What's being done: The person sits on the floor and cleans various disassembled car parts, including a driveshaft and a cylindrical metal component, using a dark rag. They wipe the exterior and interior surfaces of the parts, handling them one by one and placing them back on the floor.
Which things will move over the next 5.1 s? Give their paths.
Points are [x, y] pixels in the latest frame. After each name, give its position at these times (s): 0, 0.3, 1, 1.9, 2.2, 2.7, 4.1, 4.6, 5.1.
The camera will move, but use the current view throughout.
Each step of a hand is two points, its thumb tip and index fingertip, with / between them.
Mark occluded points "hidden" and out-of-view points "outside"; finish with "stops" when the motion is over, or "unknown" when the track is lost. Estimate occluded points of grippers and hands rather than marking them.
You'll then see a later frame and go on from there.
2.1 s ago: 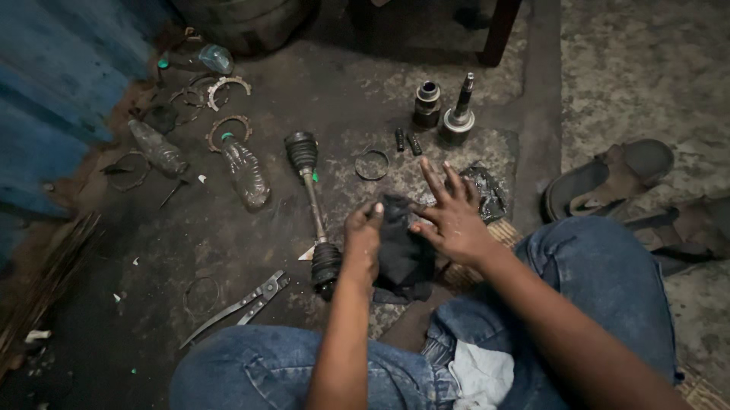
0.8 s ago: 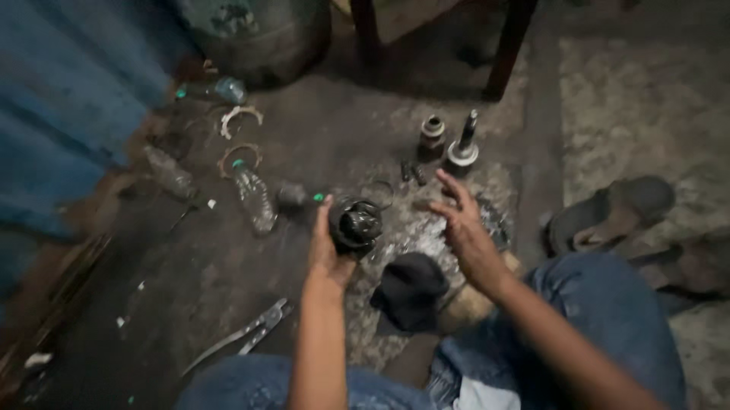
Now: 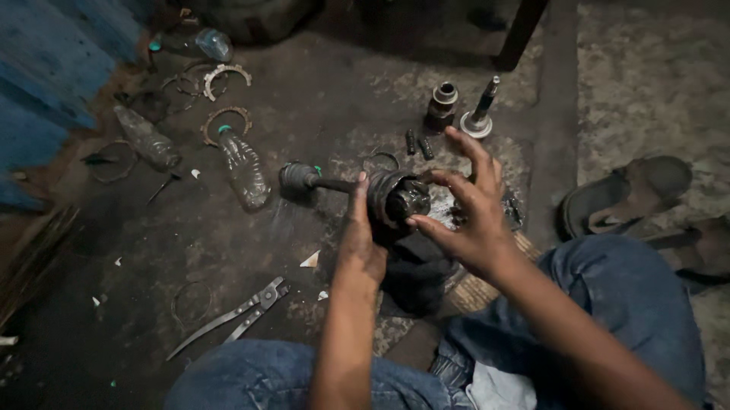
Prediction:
driveshaft with black rubber boots: [344, 188] [350, 188] [350, 193] [356, 197] [354, 198] [353, 198] [349, 200] stops
left hand: [358, 179]/[387, 177] [366, 179]/[394, 183] [379, 189]/[393, 195] [389, 200]/[397, 211] [388, 200]/[397, 212] [388, 201]/[399, 212] stops
right hand: [411, 225]/[427, 181] [427, 209]/[420, 185] [419, 224]/[413, 212] [428, 224]/[415, 218] [428, 224]/[419, 210] [430, 224]/[417, 220] [428, 225]/[414, 215] [426, 226]/[412, 213] [422, 225]/[412, 211]

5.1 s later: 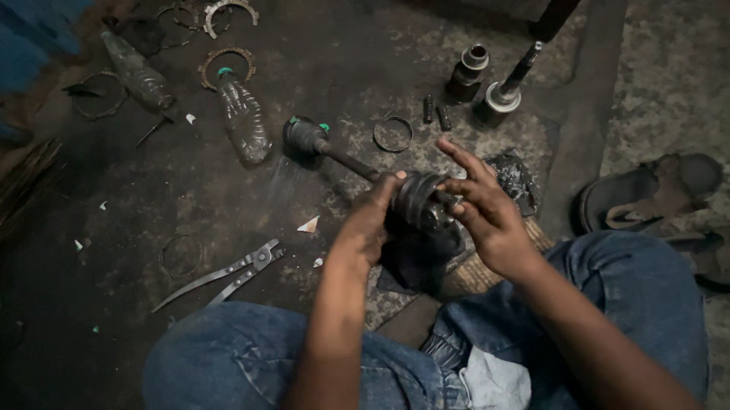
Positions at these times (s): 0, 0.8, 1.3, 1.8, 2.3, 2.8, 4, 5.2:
driveshaft with black rubber boots: [363, 170] [353, 178] [348, 190] [346, 189] [349, 190] [344, 186] [351, 181] [355, 178]
left hand: [399, 174]/[411, 186] [378, 187]/[383, 198] [372, 207]/[369, 200] [402, 234]/[358, 199] [406, 238]/[363, 203] [402, 234]/[361, 201] [402, 238]/[357, 195] [416, 246]/[371, 191]
right hand: [448, 208]/[437, 190] [421, 248]/[409, 225] [415, 250]/[409, 229] [415, 256]/[405, 232] [421, 261]/[410, 233] [422, 250]/[408, 227] [421, 251]/[412, 220] [427, 251]/[429, 221]

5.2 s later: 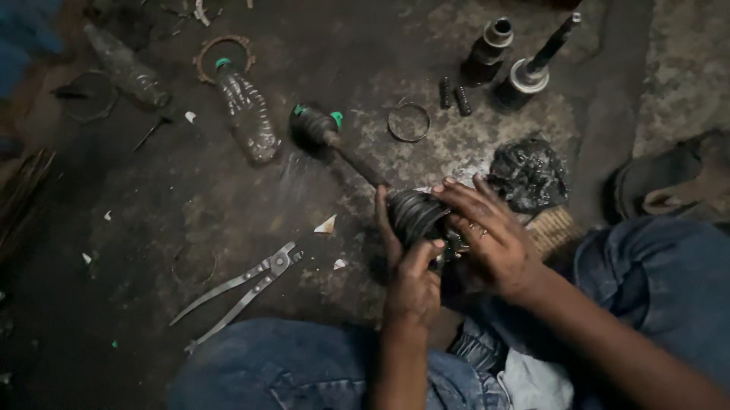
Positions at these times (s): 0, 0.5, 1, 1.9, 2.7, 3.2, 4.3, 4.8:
driveshaft with black rubber boots: [368, 174] [372, 171] [372, 158] [376, 141] [387, 131] [386, 129] [378, 118] [371, 118]
left hand: [438, 245]/[385, 187] [432, 241]/[388, 180] [433, 206]/[389, 155] [446, 187]/[393, 139] [450, 158]/[412, 130] [446, 156]/[407, 129] [430, 142]/[396, 117] [418, 137]/[389, 112]
right hand: [450, 249]/[452, 218] [450, 242]/[450, 216] [467, 227]/[452, 190] [474, 202]/[459, 163] [469, 196]/[479, 164] [463, 192]/[479, 156] [468, 212]/[465, 173] [440, 243]/[433, 188]

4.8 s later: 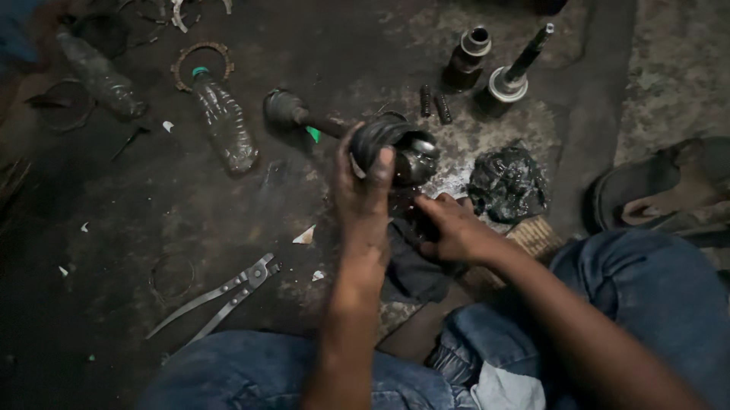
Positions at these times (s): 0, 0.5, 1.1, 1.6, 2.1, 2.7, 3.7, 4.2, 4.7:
driveshaft with black rubber boots: [342, 132] [343, 134] [343, 135] [348, 136] [362, 146] [358, 151] [362, 160] [370, 164] [373, 164]
dark rag: [417, 260] [417, 260] [417, 260] [411, 305] [395, 308] stops
small metal roller ring: hidden hidden hidden hidden hidden hidden hidden [420, 161] [452, 136]
left hand: [388, 153]/[363, 124] [401, 156]/[372, 125] [402, 156]/[374, 124] [402, 157]/[375, 125] [435, 173]/[407, 147] [434, 182]/[409, 162] [440, 196]/[407, 174] [420, 194]/[411, 184] [549, 199]/[539, 185]
right hand: [424, 251]/[416, 195] [417, 258]/[407, 209] [441, 195]/[448, 164] [410, 265]/[400, 224] [478, 209]/[453, 172] [453, 225]/[443, 195] [441, 234]/[444, 190] [501, 168]/[519, 141] outside

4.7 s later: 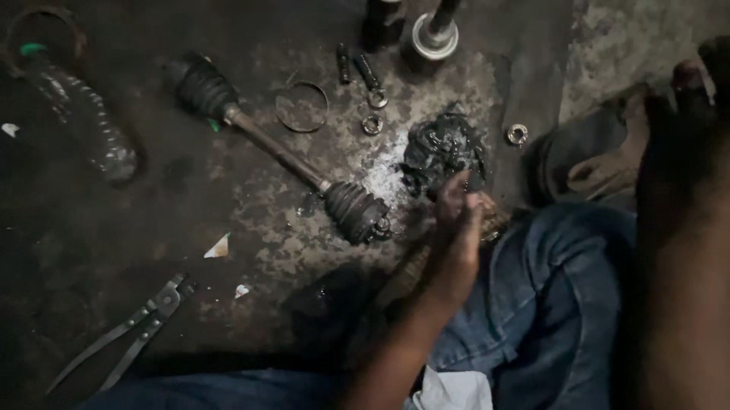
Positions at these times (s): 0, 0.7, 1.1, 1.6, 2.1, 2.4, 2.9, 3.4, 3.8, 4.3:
left hand: [484, 199]/[474, 171] [408, 219]/[422, 192] [315, 181]/[371, 152] [260, 187]/[325, 145] [168, 252]/[247, 191] [75, 263]/[173, 181] [73, 236]/[154, 164] [76, 234]/[168, 142] outside/[80, 149] outside/[99, 159]
right hand: [728, 93]/[710, 71] [695, 88]/[667, 81] [666, 77]/[629, 89] [414, 236]/[428, 189] [451, 348]/[429, 297] outside/[649, 290] [590, 214]/[526, 207] [567, 208]/[472, 205] [488, 239]/[390, 223] [530, 228]/[413, 188]

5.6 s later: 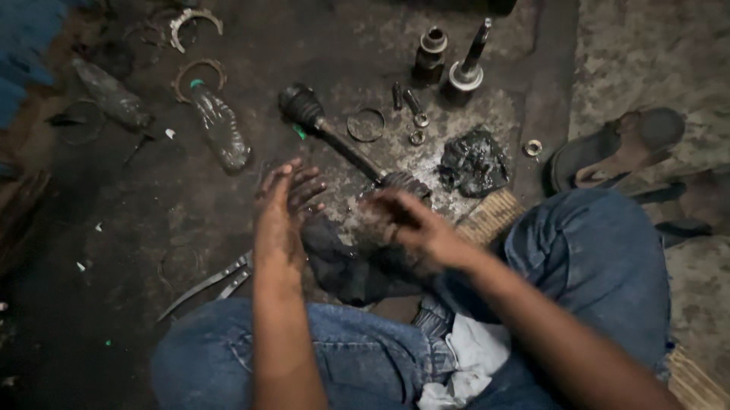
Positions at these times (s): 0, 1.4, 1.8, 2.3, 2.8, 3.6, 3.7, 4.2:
dark rag: [356, 262] [354, 235] [345, 228] [372, 246] [352, 227] [385, 202] [356, 219] [365, 209]
left hand: [286, 168]/[299, 162] [338, 197]/[322, 197] [324, 187]/[296, 171] [180, 201]/[238, 146] [202, 214]/[245, 147] [239, 196]/[270, 140] [270, 196]/[283, 142] [312, 198]/[295, 138]
right hand: [389, 232]/[373, 194] [395, 232]/[388, 187] [375, 221]/[372, 207] [401, 192]/[384, 188] [353, 197]/[356, 163] [396, 167]/[374, 156] [367, 185]/[365, 153] [383, 165]/[391, 134]

